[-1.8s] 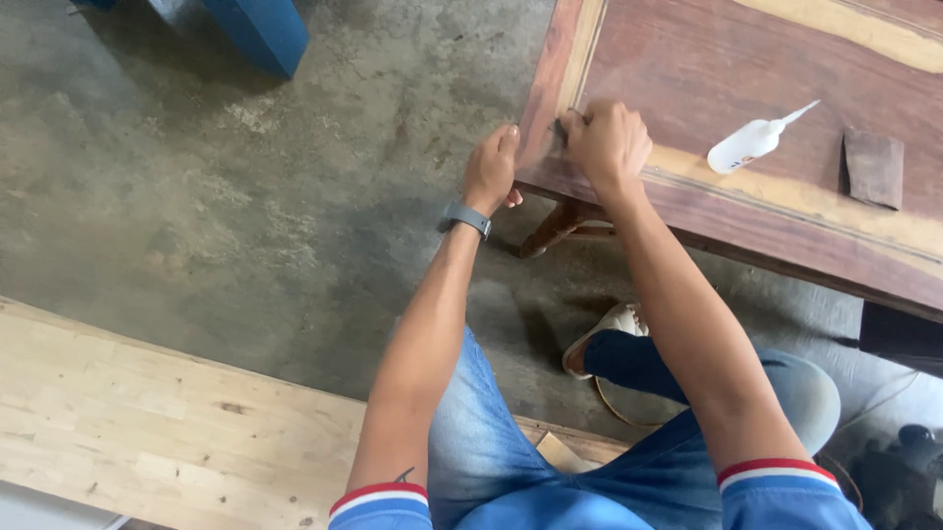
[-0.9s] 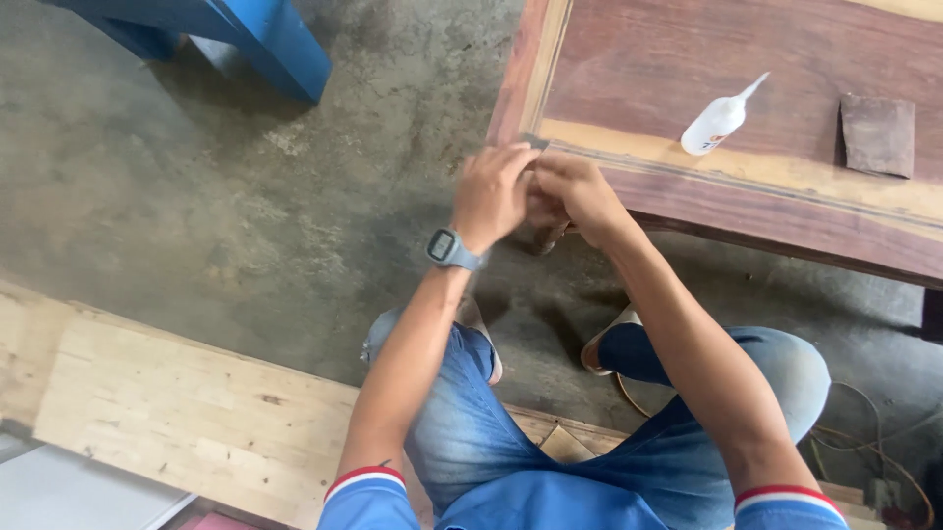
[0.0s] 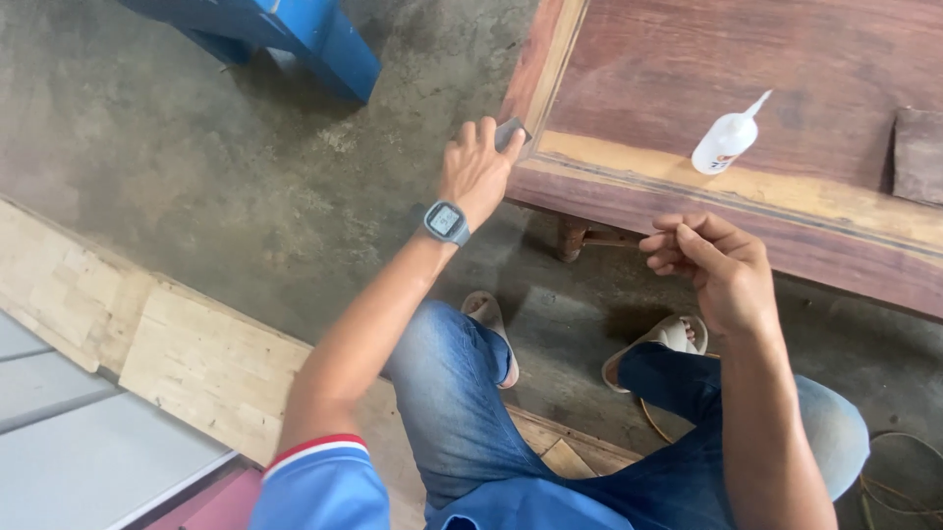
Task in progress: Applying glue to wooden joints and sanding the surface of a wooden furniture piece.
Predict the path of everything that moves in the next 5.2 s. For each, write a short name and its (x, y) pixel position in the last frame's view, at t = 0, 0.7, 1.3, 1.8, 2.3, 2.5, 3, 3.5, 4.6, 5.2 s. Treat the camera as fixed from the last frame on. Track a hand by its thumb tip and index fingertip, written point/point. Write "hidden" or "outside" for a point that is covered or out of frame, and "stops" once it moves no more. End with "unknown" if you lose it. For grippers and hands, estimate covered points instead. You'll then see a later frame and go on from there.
small dark sandpaper piece: (511, 135) (508, 148) (511, 158) (511, 155) (506, 148) (503, 155) (514, 146) (525, 139) (511, 137) (512, 148)
left hand: (488, 162)/(514, 133) (476, 169)/(520, 150) (492, 171)/(510, 158) (493, 161)/(520, 158) (504, 151)/(518, 155) (499, 157)/(515, 164) (508, 143)/(529, 145) (518, 145)/(535, 147) (493, 146)/(521, 140) (493, 155)/(529, 145)
right hand: (681, 229)/(661, 222) (699, 217)/(680, 208) (707, 213)/(690, 210) (727, 225)/(710, 223) (741, 238)/(721, 233) (736, 237)/(718, 231) (767, 253)/(755, 246) (760, 237)/(746, 230) (755, 239)/(742, 237) (751, 238)/(737, 235)

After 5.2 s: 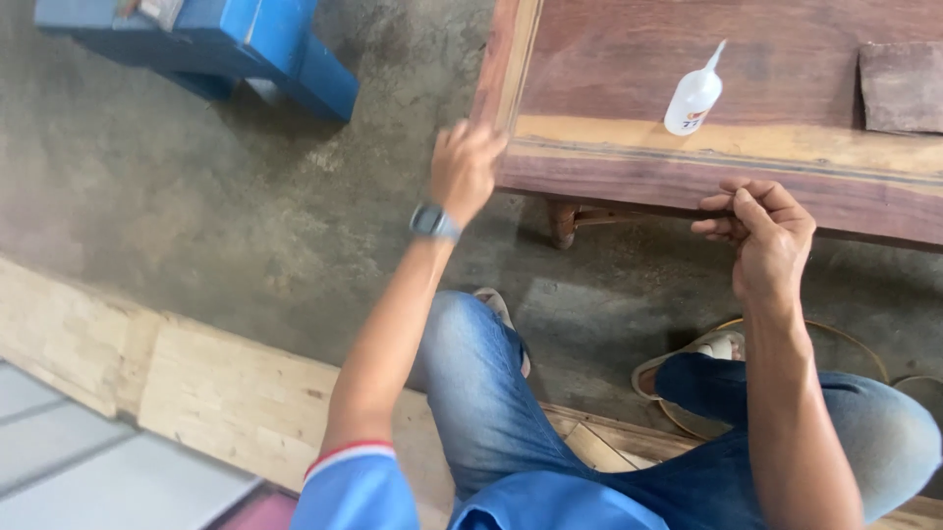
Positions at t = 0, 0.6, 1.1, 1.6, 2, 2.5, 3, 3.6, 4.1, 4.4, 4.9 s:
small dark sandpaper piece: (494, 135) (503, 114) (494, 143) (484, 147) (490, 153) (500, 142) (488, 152) (491, 158) (493, 136) (495, 154) (495, 130)
left hand: (475, 145)/(509, 130) (482, 132)/(516, 117) (479, 146)/(507, 139) (468, 157)/(493, 151) (481, 160)/(494, 136) (490, 155)/(499, 144) (486, 157)/(495, 145) (487, 166)/(493, 155) (489, 144)/(502, 134) (488, 165)/(496, 156) (483, 152)/(487, 143)

